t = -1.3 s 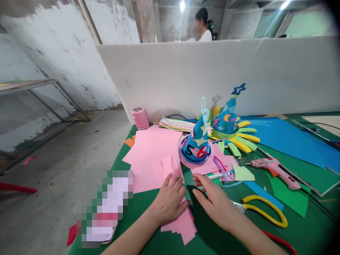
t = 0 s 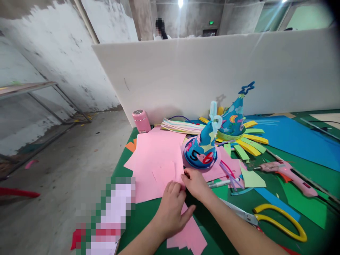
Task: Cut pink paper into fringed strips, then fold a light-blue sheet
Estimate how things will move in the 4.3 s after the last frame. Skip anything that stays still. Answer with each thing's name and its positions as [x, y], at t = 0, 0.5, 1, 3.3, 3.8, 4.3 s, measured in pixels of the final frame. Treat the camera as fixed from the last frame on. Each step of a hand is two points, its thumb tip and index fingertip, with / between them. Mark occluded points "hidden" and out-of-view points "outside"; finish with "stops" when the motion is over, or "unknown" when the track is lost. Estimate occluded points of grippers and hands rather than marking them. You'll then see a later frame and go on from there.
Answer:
light-blue paper sheet: hidden hidden [178, 163] [203, 228] [207, 239] [205, 229]
left hand: [193, 207]/[189, 200] [181, 190]/[181, 185] [179, 190]/[180, 183] unknown
right hand: [179, 173]/[179, 173] [177, 173]/[179, 175] [176, 173]/[177, 176] [272, 240]/[266, 231] unknown

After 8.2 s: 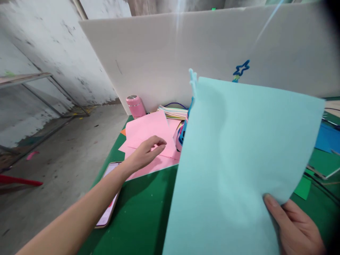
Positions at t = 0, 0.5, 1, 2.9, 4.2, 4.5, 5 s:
light-blue paper sheet: [236, 177] [215, 201] [176, 196] [186, 188] [185, 199] [190, 205] [189, 202]
blue party hat with crown topper: [185, 129] [185, 129] [185, 129] [185, 129] [185, 129] [189, 123] [189, 119]
right hand: [261, 201]/[257, 192] [245, 221]/[241, 217] [214, 199]/[214, 208] unknown

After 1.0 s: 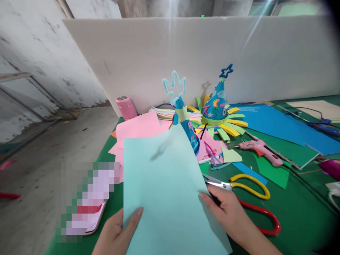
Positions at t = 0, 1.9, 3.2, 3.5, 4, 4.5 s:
light-blue paper sheet: [167, 195] [178, 187] [177, 198] [182, 203] [180, 200] [177, 202]
left hand: [146, 205]/[146, 211] [151, 187]/[147, 196] [146, 201]/[140, 213] [150, 205]/[149, 213] [148, 201]/[137, 216] [144, 199]/[135, 214]

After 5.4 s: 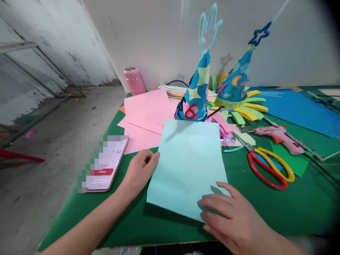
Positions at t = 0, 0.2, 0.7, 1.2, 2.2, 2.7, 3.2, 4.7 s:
left hand: [158, 157]/[153, 163] [180, 219]/[177, 182] [174, 226]/[182, 221] [170, 210]/[165, 219] [201, 247]/[207, 224] [201, 246]/[204, 219] outside/[203, 216] [194, 231]/[197, 212]
right hand: [207, 224]/[203, 220] [208, 217]/[204, 214] [233, 226]/[220, 220] [229, 215]/[224, 211] [226, 207]/[226, 205] [227, 204]/[224, 195] [227, 200]/[229, 182] [206, 236]/[197, 219]

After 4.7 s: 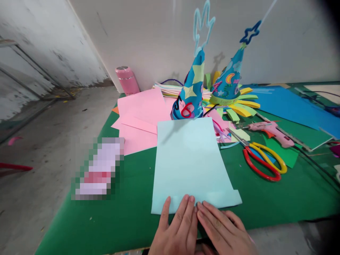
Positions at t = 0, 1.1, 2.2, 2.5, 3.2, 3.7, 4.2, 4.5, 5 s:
left hand: [196, 229]/[198, 209] [156, 250]/[148, 210] [197, 239]/[194, 212] [205, 251]/[194, 213] [210, 245]/[205, 210] [182, 214]/[181, 223] [175, 210]/[174, 216] [177, 206]/[174, 216] [174, 196]/[169, 206]
right hand: [207, 232]/[198, 217] [208, 235]/[196, 216] [207, 235]/[199, 214] [224, 236]/[217, 213] [244, 213]/[240, 185] [240, 218]/[233, 221] [231, 208]/[222, 203] [230, 209]/[226, 213] [227, 197]/[242, 210]

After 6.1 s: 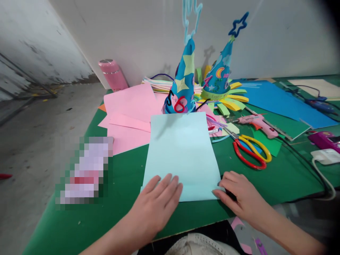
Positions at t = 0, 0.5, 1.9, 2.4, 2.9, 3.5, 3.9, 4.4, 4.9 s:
light-blue paper sheet: [181, 155] [180, 155] [180, 155] [180, 156] [179, 162] [179, 153] [180, 140] stops
left hand: [171, 203]/[184, 190] [201, 245]/[205, 199] [200, 246]/[205, 197] [199, 246]/[206, 197] [193, 220]/[203, 202] [193, 212]/[201, 191] [205, 210]/[202, 172] [191, 218]/[192, 174] [158, 215]/[160, 178]
right hand: [216, 191]/[225, 198] [216, 191]/[224, 198] [210, 227]/[196, 214] [226, 233]/[220, 208] [210, 155]/[214, 135] [208, 136]/[206, 136] [209, 144]/[207, 130] [204, 188]/[197, 170] [204, 191]/[196, 172]

